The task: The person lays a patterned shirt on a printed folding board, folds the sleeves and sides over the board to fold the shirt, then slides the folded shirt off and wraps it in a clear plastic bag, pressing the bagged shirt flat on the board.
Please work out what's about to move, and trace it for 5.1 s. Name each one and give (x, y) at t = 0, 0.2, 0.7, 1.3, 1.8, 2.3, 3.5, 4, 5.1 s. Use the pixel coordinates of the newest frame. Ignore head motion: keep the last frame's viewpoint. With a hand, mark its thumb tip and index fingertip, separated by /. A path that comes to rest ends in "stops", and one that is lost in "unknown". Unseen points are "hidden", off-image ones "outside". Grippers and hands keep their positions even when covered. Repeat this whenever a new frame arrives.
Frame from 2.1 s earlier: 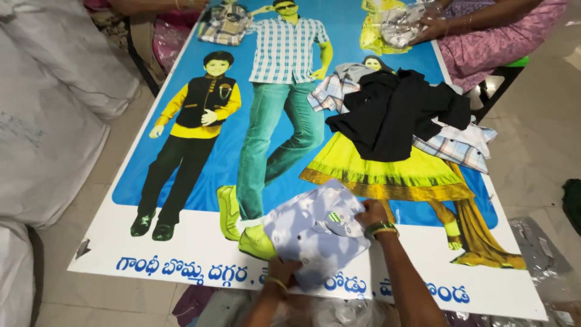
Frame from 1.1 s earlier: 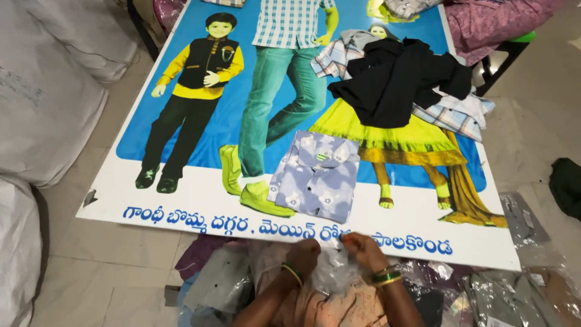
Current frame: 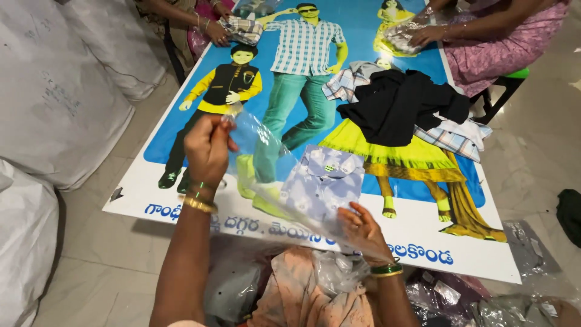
lavender floral patterned shirt: (324, 186) (324, 186) (324, 186) (324, 186) (324, 186) (319, 187) (334, 174) (330, 175) (319, 186)
clear plastic bag: (289, 182) (287, 157) (299, 150) (256, 149) (265, 158) (225, 133) (242, 132) (242, 132) (267, 160)
left hand: (225, 123)/(230, 126) (229, 107)/(230, 111) (295, 261)/(309, 220) (272, 199)/(274, 199) (264, 183)/(263, 185) (264, 181)/(264, 176) (309, 202)/(328, 183) (314, 207)/(317, 201) (294, 159)/(297, 157)
right hand: (341, 236)/(354, 202) (314, 247)/(314, 219) (341, 185)/(337, 185) (323, 168)/(318, 164) (303, 206)/(301, 203) (338, 190)/(354, 197) (346, 158)/(345, 148) (316, 192)/(321, 166) (344, 210)/(345, 189)

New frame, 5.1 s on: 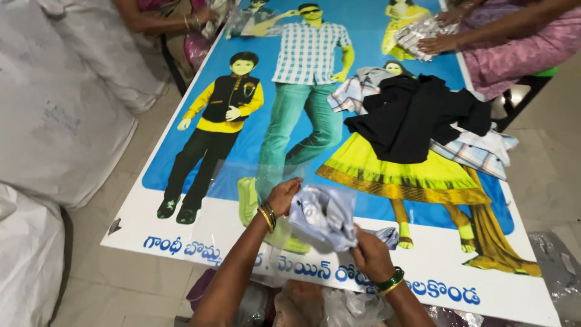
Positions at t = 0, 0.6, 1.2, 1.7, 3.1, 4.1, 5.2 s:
lavender floral patterned shirt: (327, 216) (352, 222) (345, 192) (349, 201) (280, 213) (285, 207) (286, 205)
clear plastic bag: (263, 207) (296, 185) (366, 204) (346, 217) (283, 202) (288, 202) (288, 202)
left hand: (298, 185)/(302, 181) (372, 211)/(371, 197) (411, 247)/(409, 241) (305, 222)/(301, 216) (274, 249)/(275, 250) (268, 249)/(270, 256) (257, 224)/(243, 214)
right hand: (356, 245)/(356, 220) (359, 245)/(353, 228) (361, 216)/(355, 195) (362, 217)/(365, 193) (299, 193)/(291, 186) (271, 229)/(274, 203) (369, 197)/(381, 195)

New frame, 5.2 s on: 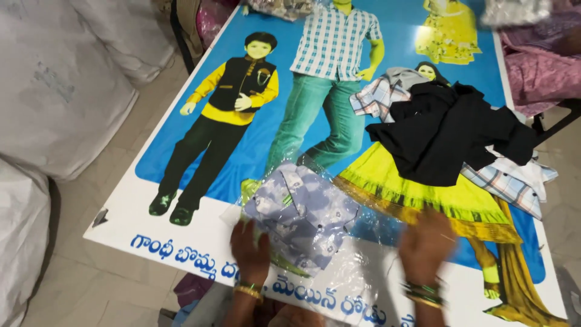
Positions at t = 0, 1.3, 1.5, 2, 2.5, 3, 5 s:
lavender floral patterned shirt: (300, 216) (301, 202) (312, 203) (308, 205) (308, 205) (306, 212) (197, 206)
clear plastic bag: (313, 232) (314, 213) (323, 217) (311, 230) (306, 229) (305, 215) (201, 202)
left hand: (266, 233)/(252, 221) (309, 245)/(312, 210) (280, 302)/(302, 273) (241, 294)/(257, 258) (255, 276)/(260, 268) (260, 237)/(253, 242) unknown
right hand: (395, 222)/(408, 221) (311, 242)/(324, 219) (308, 232)/(327, 216) (379, 261)/(363, 248) (370, 271)/(364, 263) (356, 245)/(359, 243) (232, 204)/(226, 210)

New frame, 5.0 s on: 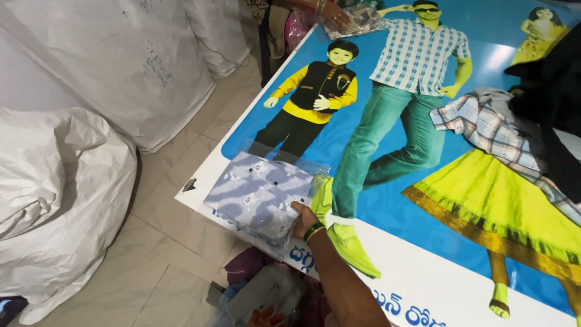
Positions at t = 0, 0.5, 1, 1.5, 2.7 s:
right hand: (292, 201)/(285, 206) (427, 289)/(425, 289) outside outside (341, 304)/(341, 274)

